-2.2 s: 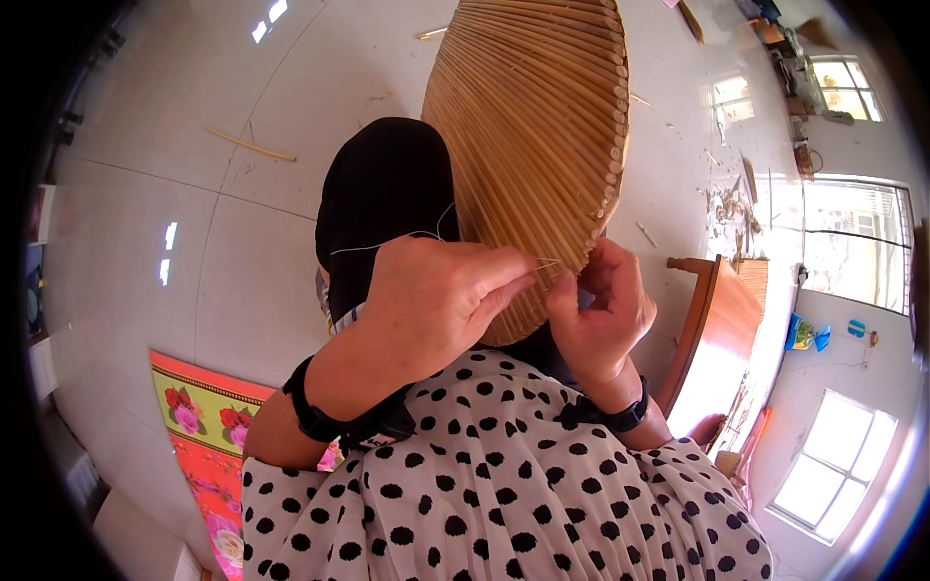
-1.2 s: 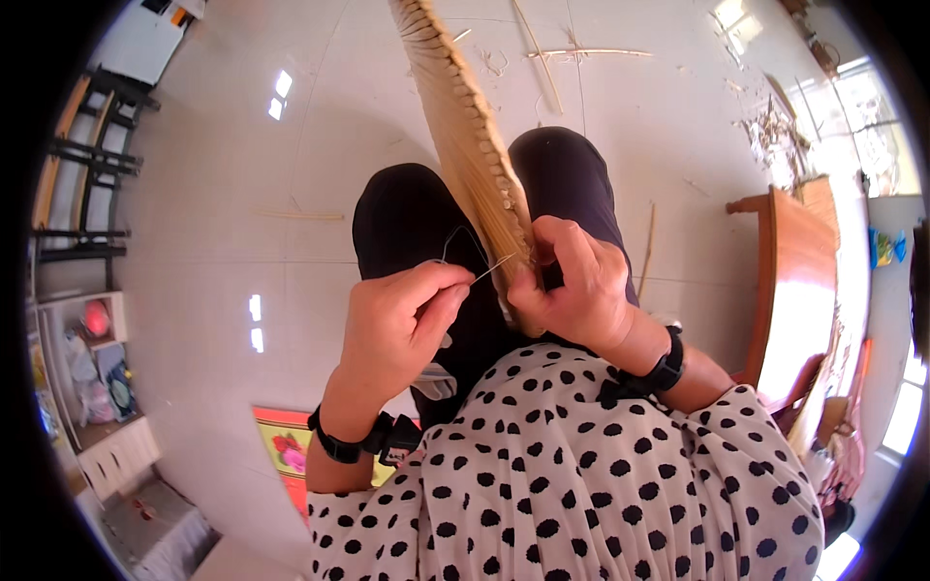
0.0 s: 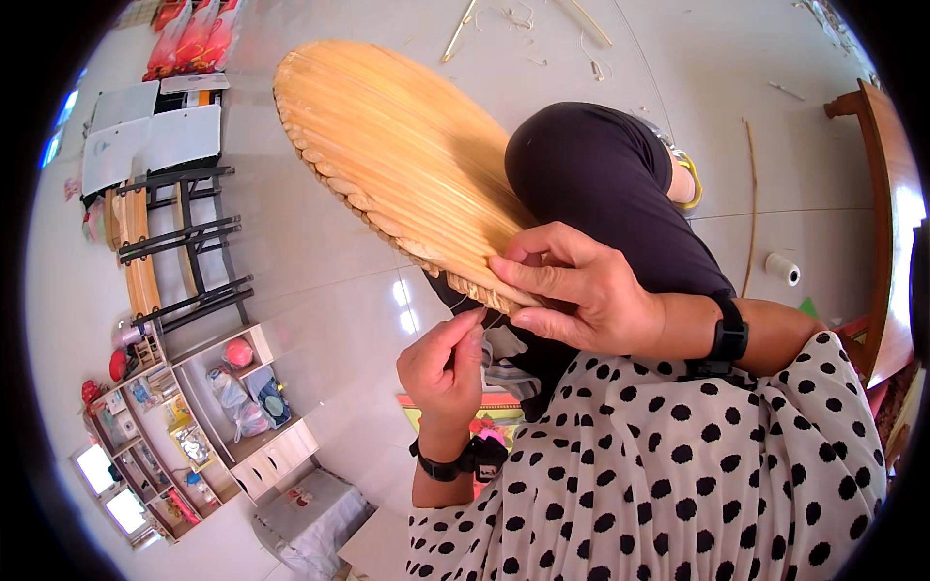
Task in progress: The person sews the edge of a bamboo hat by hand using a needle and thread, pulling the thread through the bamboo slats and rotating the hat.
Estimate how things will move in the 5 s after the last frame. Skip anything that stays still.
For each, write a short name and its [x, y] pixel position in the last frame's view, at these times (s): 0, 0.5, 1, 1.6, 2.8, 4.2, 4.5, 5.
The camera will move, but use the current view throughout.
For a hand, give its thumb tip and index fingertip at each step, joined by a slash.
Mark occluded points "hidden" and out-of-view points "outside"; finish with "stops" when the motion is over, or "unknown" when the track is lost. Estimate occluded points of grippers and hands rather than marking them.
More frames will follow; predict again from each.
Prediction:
round bamboo hat: [414, 167] [407, 160] [402, 162] [407, 151] [414, 143] [447, 95] [433, 104] [534, 121]
sewing needle with white thread: [485, 312] [478, 309] [475, 309] [492, 285] [452, 278] [414, 73] [417, 112] [569, 148]
left hand: [474, 326]/[473, 314] [469, 318]/[466, 307] [466, 317]/[463, 307] [481, 297]/[478, 290] [434, 277]/[397, 260] [376, 178]/[372, 187] [424, 202]/[405, 197] [628, 268]/[588, 198]
right hand: [518, 326]/[493, 265] [518, 317]/[489, 259] [514, 319]/[486, 258] [528, 299]/[511, 236] [531, 299]/[509, 238] [540, 257]/[511, 236] [510, 232]/[482, 209] [581, 179]/[612, 130]

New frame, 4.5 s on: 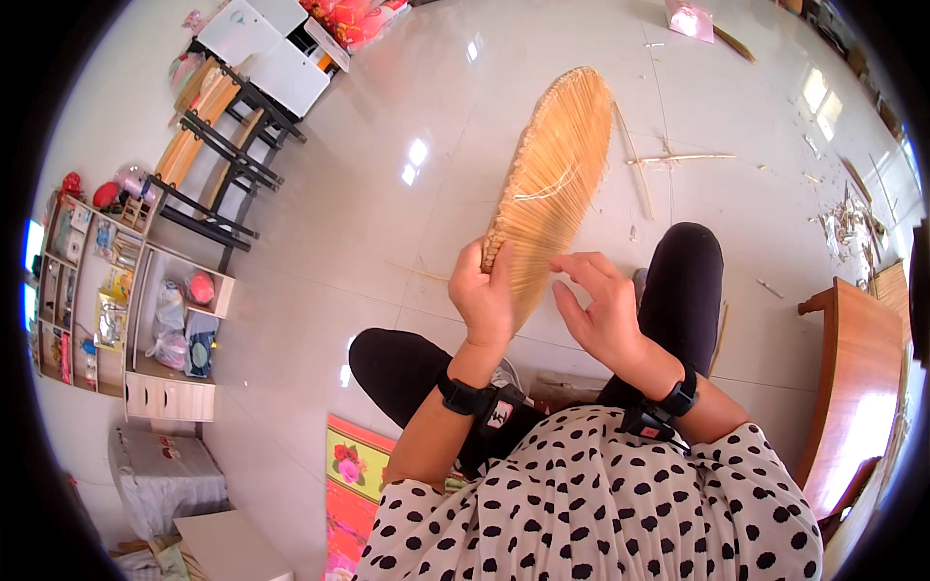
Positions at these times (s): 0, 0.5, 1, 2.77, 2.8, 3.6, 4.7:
round bamboo hat: [549, 192] [603, 231] [593, 225] [543, 247] [543, 247] [540, 224] [548, 220]
sewing needle with white thread: [538, 190] [612, 257] [631, 280] [461, 311] [474, 318] [480, 313] [485, 300]
left hand: [507, 246]/[494, 236] [618, 346]/[616, 283] [609, 358]/[622, 313] [456, 306]/[470, 312] [456, 308]/[474, 314] [494, 324]/[489, 302] [520, 319]/[522, 319]
right hand: [562, 284]/[556, 261] [612, 276]/[640, 257] [644, 277]/[652, 270] [579, 313]/[595, 289] [576, 315]/[592, 291] [571, 319]/[587, 292] [562, 326]/[572, 282]

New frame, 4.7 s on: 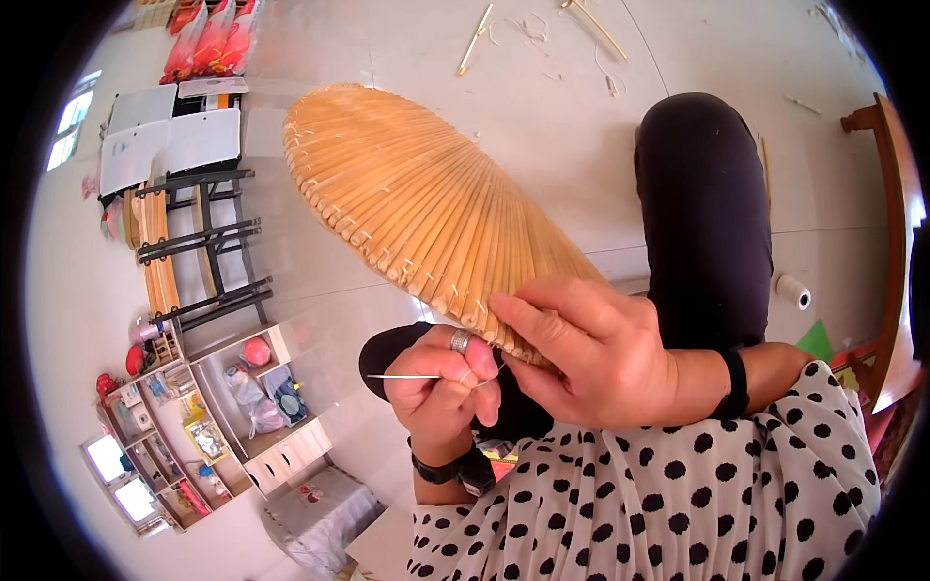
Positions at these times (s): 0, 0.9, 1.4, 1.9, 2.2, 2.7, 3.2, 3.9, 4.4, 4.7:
round bamboo hat: [433, 215] [421, 210] [503, 205] [506, 201] [504, 198] [505, 197] [507, 196] [437, 240] [400, 282] [398, 280]
sewing needle with white thread: [407, 376] [442, 313] [526, 318] [543, 292] [547, 287] [546, 284] [547, 284] [506, 331] [472, 379] [468, 383]
left hand: [463, 370]/[464, 371] [404, 323]/[417, 301] [499, 339]/[500, 309] [524, 321]/[519, 303] [528, 316]/[522, 299] [530, 318]/[523, 303] [527, 318]/[521, 302] [484, 356]/[480, 341] [459, 388]/[458, 377] [462, 383]/[455, 377]
right hand: [523, 351]/[504, 302] [547, 320]/[524, 266] [605, 278]/[607, 225] [613, 270]/[625, 223] [616, 271]/[627, 226] [614, 267]/[626, 228] [614, 267]/[628, 225] [546, 345]/[528, 301] [515, 395]/[476, 350] [512, 395]/[471, 350]

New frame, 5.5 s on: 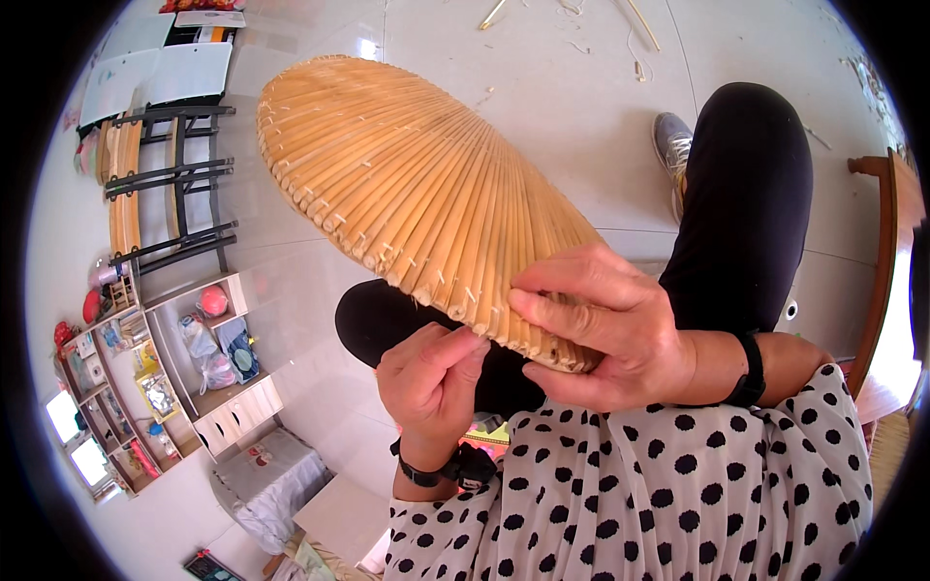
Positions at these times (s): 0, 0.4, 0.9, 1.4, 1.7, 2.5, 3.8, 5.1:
round bamboo hat: [424, 206] [424, 199] [434, 194] [447, 201] [448, 208] [434, 191] [483, 163] [543, 132]
sewing needle with white thread: [487, 337] [484, 326] [532, 295] [531, 294] [536, 293] [553, 290] [576, 260] [610, 219]
left hand: [483, 336]/[478, 332] [474, 329]/[465, 326] [486, 325]/[481, 326] [481, 330]/[448, 324] [470, 342]/[437, 336] [507, 328]/[477, 318] [547, 288]/[546, 290] [569, 251]/[563, 261]
right hand: [539, 361]/[519, 298] [538, 352]/[517, 291] [542, 347]/[525, 289] [549, 360]/[526, 298] [549, 369]/[526, 310] [573, 349]/[547, 288] [600, 263]/[614, 229] [666, 195]/[685, 155]

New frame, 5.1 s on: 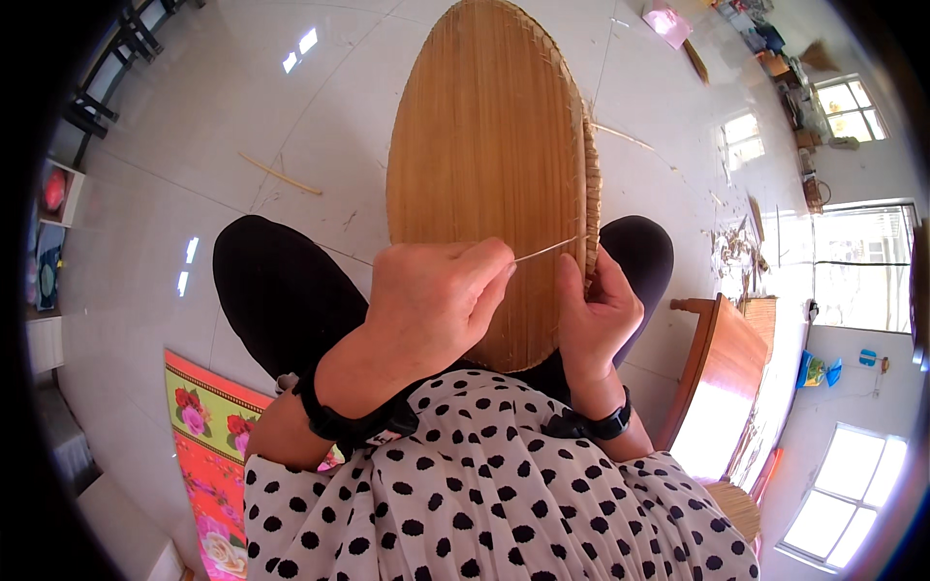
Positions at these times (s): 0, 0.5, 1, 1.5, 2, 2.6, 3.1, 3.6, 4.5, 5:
round bamboo hat: [491, 182] [490, 180] [491, 179] [491, 180] [482, 176] [427, 156] [425, 159] [418, 180] [421, 186] [420, 163]
sewing needle with white thread: [543, 250] [540, 254] [538, 252] [538, 252] [504, 258] [409, 314] [402, 300] [363, 321] [377, 329] [444, 282]
left hand: [498, 265]/[494, 269] [496, 271]/[491, 276] [495, 265]/[488, 274] [491, 267]/[485, 276] [464, 277]/[466, 269] [386, 310]/[398, 286] [384, 304]/[397, 284] [351, 319]/[361, 308] [358, 328]/[374, 310] [410, 304]/[430, 283]
right hand: [560, 259]/[583, 239] [557, 260]/[580, 242] [556, 259]/[580, 243] [554, 259]/[578, 243] [525, 269]/[550, 240] [450, 324]/[468, 244] [448, 339]/[461, 255] [431, 357]/[448, 270] [442, 351]/[449, 270] [476, 322]/[485, 251]

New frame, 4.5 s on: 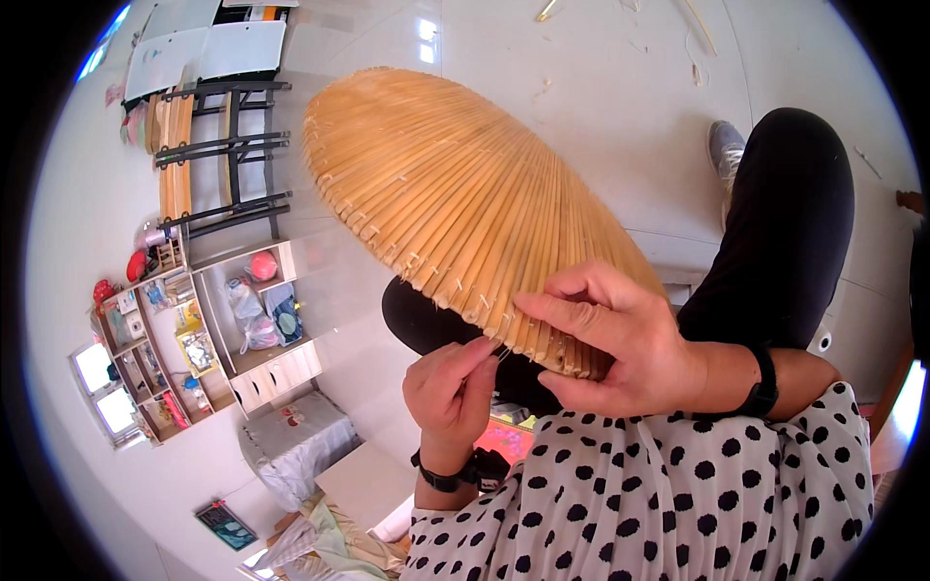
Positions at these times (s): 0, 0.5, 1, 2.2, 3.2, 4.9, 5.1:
round bamboo hat: [480, 218] [469, 194] [524, 179] [446, 224] [458, 217] [441, 213] [440, 230]
sewing needle with white thread: [501, 350] [544, 301] [582, 271] [505, 342] [507, 337] [486, 318] [572, 302]
left hand: [489, 349]/[488, 339] [519, 328]/[526, 309] [545, 297]/[556, 284] [495, 346]/[491, 336] [496, 332]/[489, 323] [436, 317]/[396, 290] [416, 294]/[390, 240]
right hand: [555, 369]/[528, 300] [595, 330]/[571, 262] [623, 303]/[618, 224] [545, 370]/[517, 304] [544, 362]/[519, 297] [559, 342]/[530, 284] [562, 341]/[530, 290]

